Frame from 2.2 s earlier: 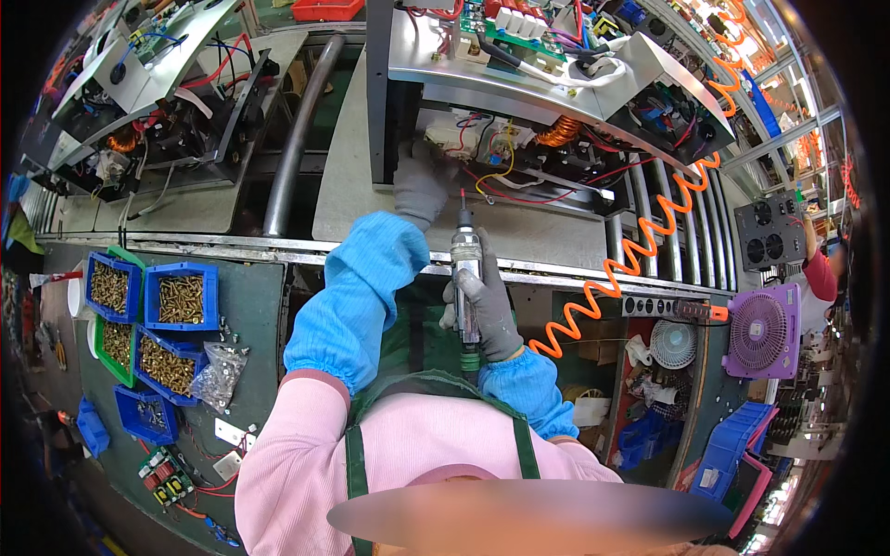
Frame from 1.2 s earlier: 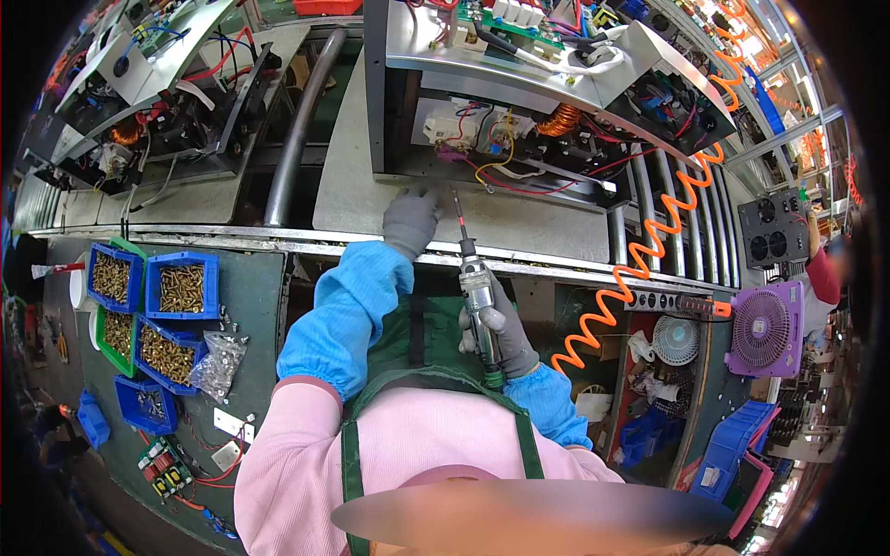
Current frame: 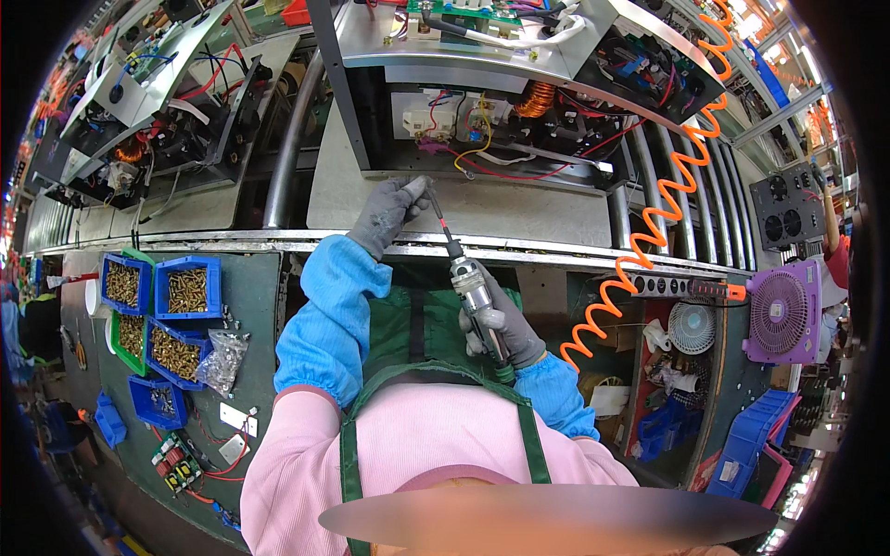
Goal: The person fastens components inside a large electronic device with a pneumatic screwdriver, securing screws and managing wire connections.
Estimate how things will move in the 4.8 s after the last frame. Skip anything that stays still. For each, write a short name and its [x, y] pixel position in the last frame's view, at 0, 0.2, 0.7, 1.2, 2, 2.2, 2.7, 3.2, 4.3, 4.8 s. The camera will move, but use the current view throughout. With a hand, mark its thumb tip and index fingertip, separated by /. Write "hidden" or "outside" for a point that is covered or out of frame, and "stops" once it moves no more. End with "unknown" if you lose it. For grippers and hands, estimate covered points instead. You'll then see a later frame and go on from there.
pneumatic screwdriver: [473, 292] [470, 294] [488, 283] [539, 284] [509, 281] [505, 283] [502, 285] [490, 288] [524, 292] [527, 282]
brass screw: [427, 185] [423, 190] [453, 161] [522, 141] [463, 145] [452, 145] [445, 150] [431, 157] [477, 135] [487, 132]
black cable with white sleeve: hidden hidden hidden hidden hidden hidden [516, 121] [518, 160] [498, 122] [449, 107]
black cable with white sleeve: hidden hidden hidden hidden hidden hidden [527, 128] [514, 164] stops
left hand: [422, 179]/[430, 186] [422, 181]/[428, 187] [441, 160]/[448, 154] [518, 98]/[517, 114] [519, 101]/[511, 101] [524, 106]/[515, 103] [519, 114]/[520, 109] [482, 146]/[486, 141] [480, 118]/[495, 114] [427, 135]/[415, 132]
right hand: [482, 325]/[468, 269] [469, 322]/[470, 260] [487, 318]/[488, 251] [564, 336]/[533, 253] [534, 335]/[500, 254] [526, 334]/[497, 251] [526, 338]/[492, 254] [516, 341]/[480, 261] [553, 353]/[509, 255] [555, 343]/[516, 251]

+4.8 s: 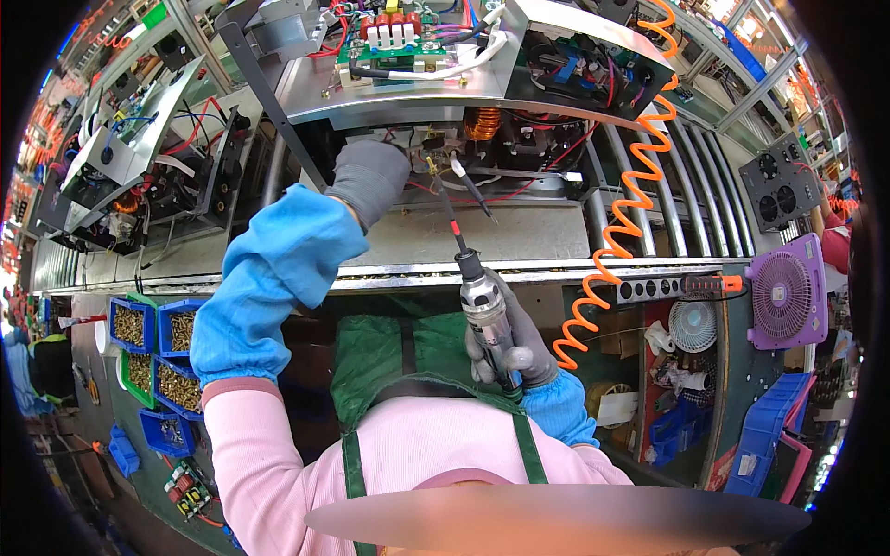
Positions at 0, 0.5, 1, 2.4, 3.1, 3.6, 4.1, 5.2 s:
pneumatic screwdriver: [485, 306] [493, 301] [480, 301] [454, 302] [471, 305] [451, 305] [444, 309] [439, 309]
brass screw: [431, 164] [446, 156] [427, 169] [395, 172] [422, 188] [397, 197] [395, 198] [414, 199]
black cable with white sleeve: [406, 142] hidden hidden hidden [395, 146] [392, 163] [399, 160] [404, 164]
black cable with white sleeve: [471, 188] [429, 164] [456, 187] stops
thin blue wire: hidden hidden hidden [371, 161] [352, 151] hidden hidden hidden
left hand: [388, 172]/[378, 169] [403, 147]/[434, 155] [397, 186]/[399, 170] [368, 148]/[372, 151] [351, 179]/[357, 169] [387, 182]/[381, 175] [390, 177]/[387, 176] [398, 180]/[401, 178]
right hand: [511, 364]/[479, 275] [513, 356]/[487, 268] [505, 353]/[476, 270] [475, 352]/[455, 272] [485, 347]/[473, 279] [458, 335]/[451, 274] [443, 341]/[444, 279] [432, 339]/[444, 285]

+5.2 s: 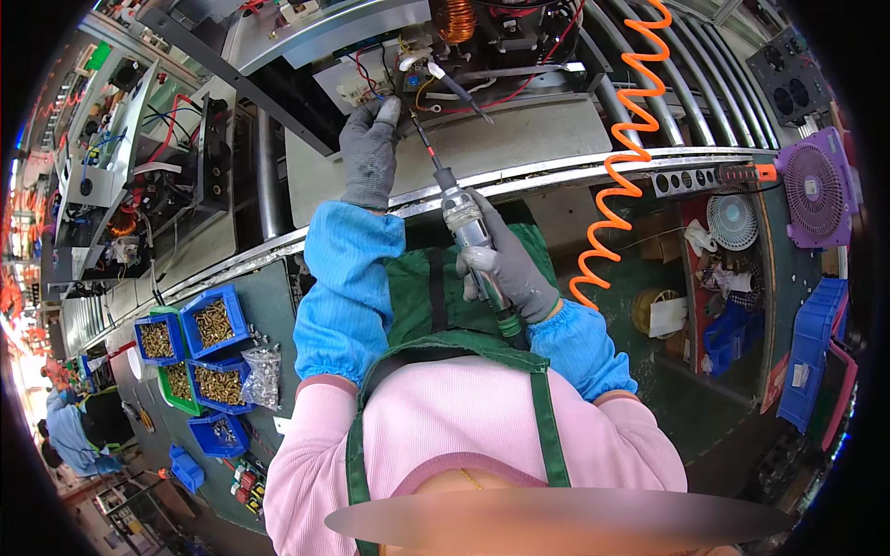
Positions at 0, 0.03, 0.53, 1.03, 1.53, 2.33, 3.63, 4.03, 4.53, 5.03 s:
pneumatic screwdriver: [467, 227] [467, 226] [458, 230] [421, 225] [433, 228] [440, 220] [398, 203] [375, 219] [365, 223] [370, 225]
black cable with white sleeve: [392, 83] [391, 83] [391, 82] [389, 76] [391, 75] [376, 74] [325, 100] [327, 96] [333, 81] [345, 85]
left hand: [390, 102]/[394, 101] [389, 103]/[393, 102] [392, 101]/[393, 101] [391, 92]/[388, 96] [386, 95]/[384, 90] [401, 94]/[370, 88] [321, 125]/[309, 115] [339, 113]/[315, 107] [334, 96]/[322, 96] [341, 100]/[330, 96]
right hand: [466, 260]/[467, 201] [466, 260]/[467, 200] [454, 263]/[460, 199] [408, 247]/[431, 192] [420, 252]/[441, 193] [429, 248]/[444, 182] [391, 228]/[397, 168] [367, 220]/[373, 177] [352, 230]/[365, 182] [357, 232]/[372, 181]

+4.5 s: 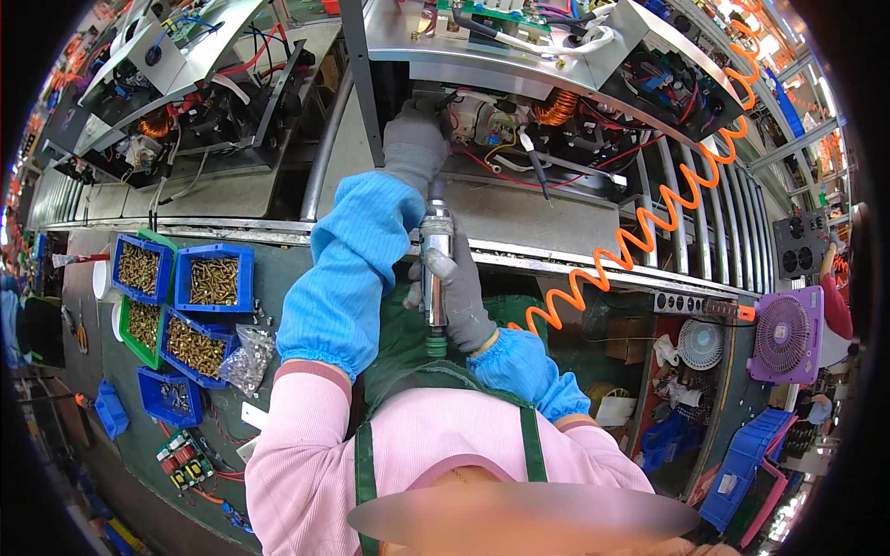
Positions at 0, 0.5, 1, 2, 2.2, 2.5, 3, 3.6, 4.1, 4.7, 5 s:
pneumatic screwdriver: [437, 253] [437, 256] [442, 254] [439, 251] [441, 251] [444, 251] [450, 254] [452, 252] [468, 281] [487, 279] [483, 286]
black cable with white sleeve: [445, 103] [452, 113] [469, 118] stops
left hand: [442, 118]/[428, 111] [448, 125]/[435, 115] [453, 121]/[444, 116] [461, 125]/[444, 112] [462, 123]/[443, 112] [460, 121]/[440, 111] [462, 122]/[438, 113] [463, 125]/[439, 113] [415, 174]/[415, 177] [439, 182]/[439, 194] [436, 177]/[440, 182]
right hand: [429, 256]/[445, 214] [428, 259]/[449, 215] [431, 258]/[455, 213] [428, 251]/[457, 210] [428, 252]/[458, 210] [429, 254]/[458, 211] [435, 258]/[461, 215] [438, 255]/[461, 213] [457, 289]/[473, 249] [482, 288]/[494, 252] [480, 303]/[489, 256]

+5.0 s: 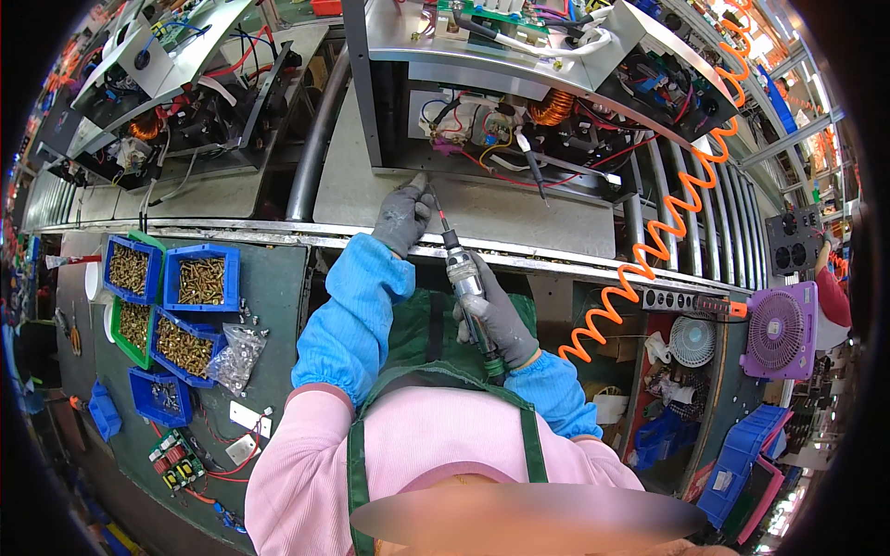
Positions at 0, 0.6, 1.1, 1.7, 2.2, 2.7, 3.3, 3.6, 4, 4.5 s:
pneumatic screwdriver: [466, 284] [464, 289] [494, 278] [571, 280] [578, 281] [582, 281] [551, 277] [539, 277] [539, 281] [504, 286]
brass screw: [428, 183] [424, 189] [456, 146] [581, 132] [589, 148] [596, 152] [546, 148] [529, 149] [528, 156] [471, 172]
black cable with white sleeve: [533, 164] [533, 164] [533, 164] [526, 161] [466, 137] [478, 164] [445, 105] [448, 115] [453, 126] [446, 134]
left hand: [419, 176]/[423, 180] [428, 181]/[434, 181] [441, 127]/[417, 112] [520, 176]/[536, 169] [441, 158]/[439, 142] [467, 168]/[467, 155] [461, 116]/[457, 114] [462, 123]/[459, 118] [469, 172]/[468, 176] [450, 154]/[441, 149]
right hand: [462, 301]/[471, 254] [475, 309]/[463, 262] [509, 316]/[492, 251] [587, 321]/[569, 252] [594, 315]/[581, 253] [596, 311]/[582, 256] [572, 308]/[554, 250] [556, 303]/[541, 248] [553, 306]/[538, 254] [512, 310]/[505, 254]

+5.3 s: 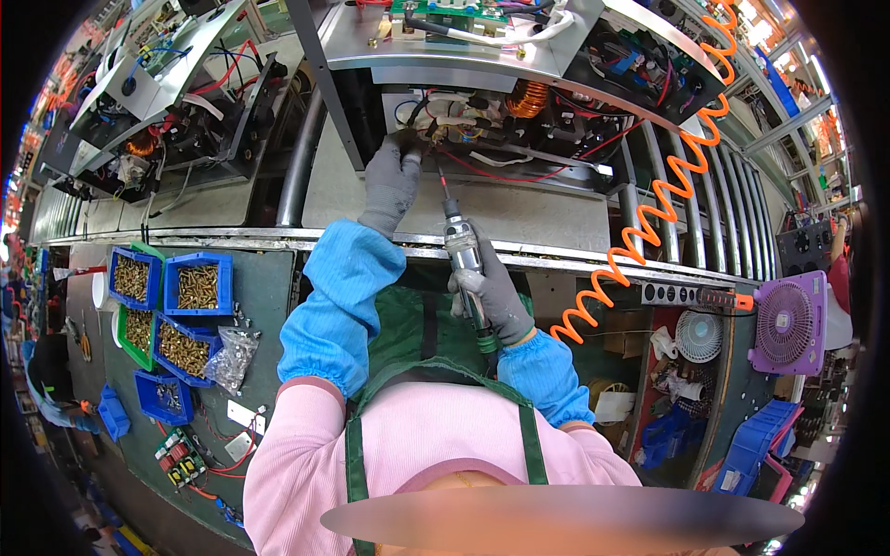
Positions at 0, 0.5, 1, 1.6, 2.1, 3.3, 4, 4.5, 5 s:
pneumatic screwdriver: [464, 259] [464, 256] [466, 252] [458, 250] [453, 249] [448, 247] [450, 248] [482, 252] [501, 244]
left hand: [415, 148]/[410, 136] [428, 146]/[426, 136] [421, 141]/[417, 114] [414, 133]/[414, 118] [437, 136]/[428, 121] [429, 132]/[421, 122] [434, 134]/[425, 123] [427, 147]/[417, 127] [145, 303]/[138, 301]
right hand: [458, 279]/[470, 224] [457, 278]/[470, 224] [463, 262]/[469, 216] [454, 262]/[462, 216] [451, 262]/[459, 217] [446, 253]/[454, 214] [444, 252]/[455, 215] [486, 275]/[492, 237] [503, 262]/[508, 226]

